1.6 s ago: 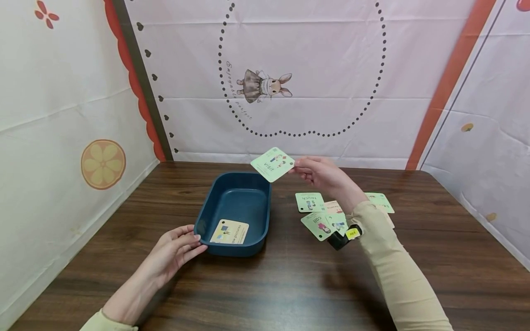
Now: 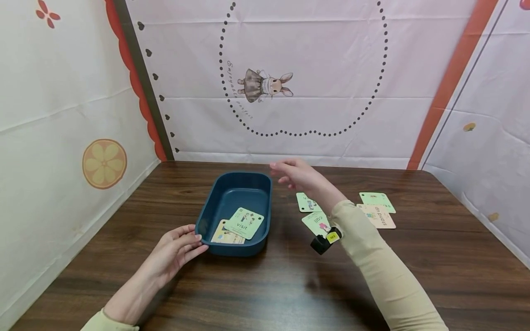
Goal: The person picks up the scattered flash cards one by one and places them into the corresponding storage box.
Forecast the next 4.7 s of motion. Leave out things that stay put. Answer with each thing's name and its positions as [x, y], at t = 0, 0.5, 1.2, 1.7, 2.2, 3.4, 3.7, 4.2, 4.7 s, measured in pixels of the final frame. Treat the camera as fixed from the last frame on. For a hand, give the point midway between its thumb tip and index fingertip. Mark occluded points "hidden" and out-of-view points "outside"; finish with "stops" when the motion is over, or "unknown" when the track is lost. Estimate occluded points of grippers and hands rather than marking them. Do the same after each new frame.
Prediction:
right hand: [267, 166] [271, 171] [281, 179] [293, 185] [304, 189] [328, 194] [336, 193] [351, 192] [367, 193]

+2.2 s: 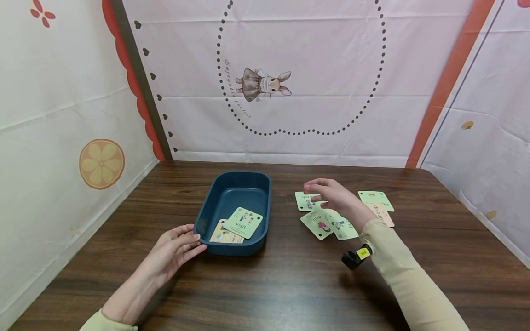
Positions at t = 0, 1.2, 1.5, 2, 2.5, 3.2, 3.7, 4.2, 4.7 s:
right hand: [302, 188] [326, 193] [335, 192] [349, 191] [366, 192] [375, 201] [374, 206] stops

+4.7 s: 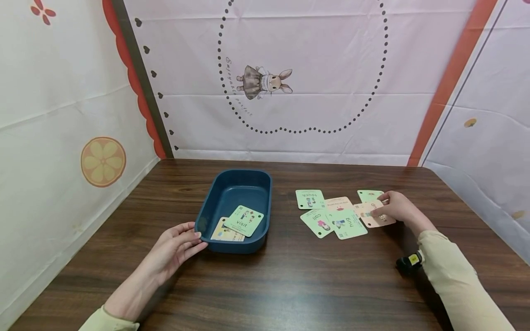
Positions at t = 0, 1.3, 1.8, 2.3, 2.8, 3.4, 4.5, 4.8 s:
peach "stand up" flash card: [374, 214] [379, 220] [377, 214] [373, 200] [369, 191] [371, 184] [361, 170] [355, 165]
right hand: [375, 208] [388, 210] [392, 206] [393, 197] [391, 192] [392, 188] [384, 175] [378, 170]

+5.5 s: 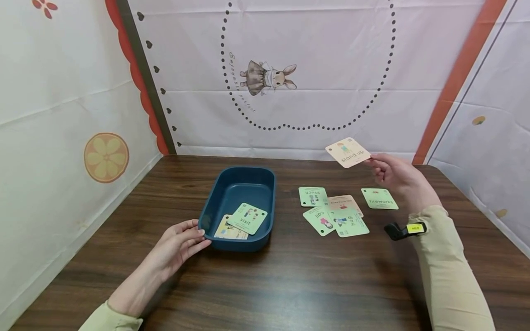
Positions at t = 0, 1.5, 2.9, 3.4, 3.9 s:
peach "stand up" flash card: [348, 153] [305, 149] [258, 167] [253, 173] [249, 222]
right hand: [368, 155] [325, 151] [279, 165] stops

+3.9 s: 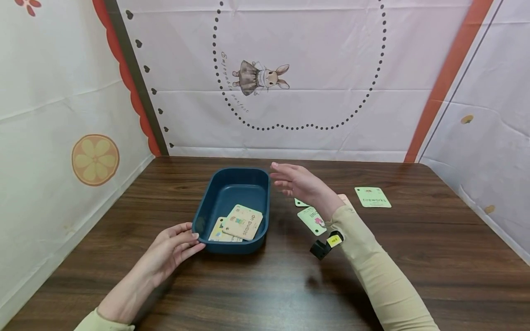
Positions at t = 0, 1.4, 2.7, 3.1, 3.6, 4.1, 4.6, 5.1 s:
right hand: [269, 167] [293, 171] [326, 181] [329, 186] [336, 193] [338, 199] [339, 210] [340, 218]

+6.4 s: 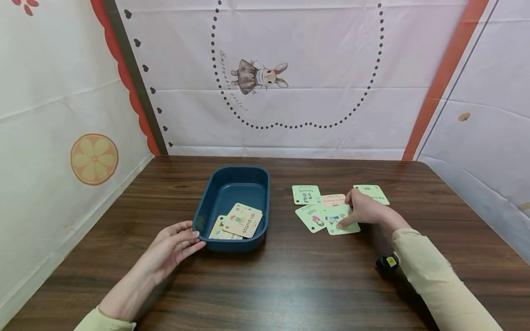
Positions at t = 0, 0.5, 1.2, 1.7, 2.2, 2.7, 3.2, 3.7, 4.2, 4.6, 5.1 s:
green "give" flash card: [341, 220] [341, 218] [345, 217] [347, 223] [343, 220] [344, 197] [344, 193] [345, 185] [350, 168] [346, 153] [340, 143]
right hand: [340, 216] [340, 212] [346, 206] [352, 211] [357, 211] [361, 196] [360, 192] [361, 187] [368, 173] [363, 158] [358, 148]

